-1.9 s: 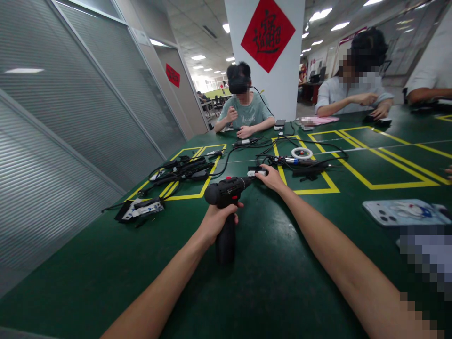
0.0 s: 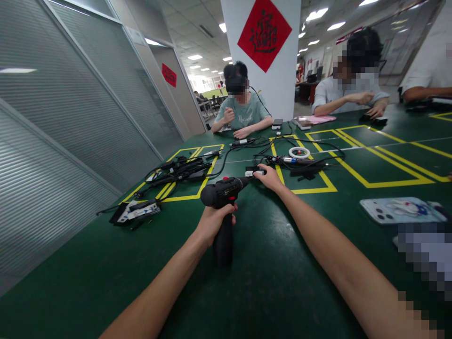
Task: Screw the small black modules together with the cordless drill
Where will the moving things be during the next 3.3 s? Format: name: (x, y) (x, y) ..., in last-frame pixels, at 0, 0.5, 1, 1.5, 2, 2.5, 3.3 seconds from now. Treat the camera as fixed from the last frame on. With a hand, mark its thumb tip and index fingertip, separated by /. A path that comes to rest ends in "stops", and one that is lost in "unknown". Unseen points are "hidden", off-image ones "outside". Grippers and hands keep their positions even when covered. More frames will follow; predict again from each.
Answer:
black and red cordless drill: (221, 202) (221, 202) (221, 203) (225, 204) (243, 223) (252, 243) (273, 267)
left hand: (235, 208)/(238, 207) (236, 208)/(239, 203) (236, 212)/(237, 201) (236, 216)/(235, 209) (243, 228)/(246, 203) (242, 248)/(254, 215) (249, 292)/(268, 239)
right hand: (256, 173)/(257, 166) (256, 173)/(257, 166) (256, 173)/(257, 166) (255, 174)/(258, 165) (257, 171)/(258, 164) (266, 163)/(265, 163) (270, 163)/(268, 164)

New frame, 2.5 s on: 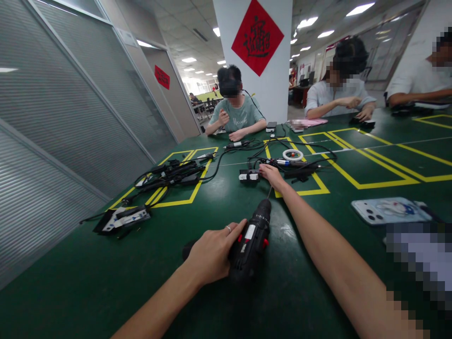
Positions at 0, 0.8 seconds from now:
black and red cordless drill: (246, 250) (266, 274)
left hand: (235, 254)/(247, 220) (241, 301)/(262, 244)

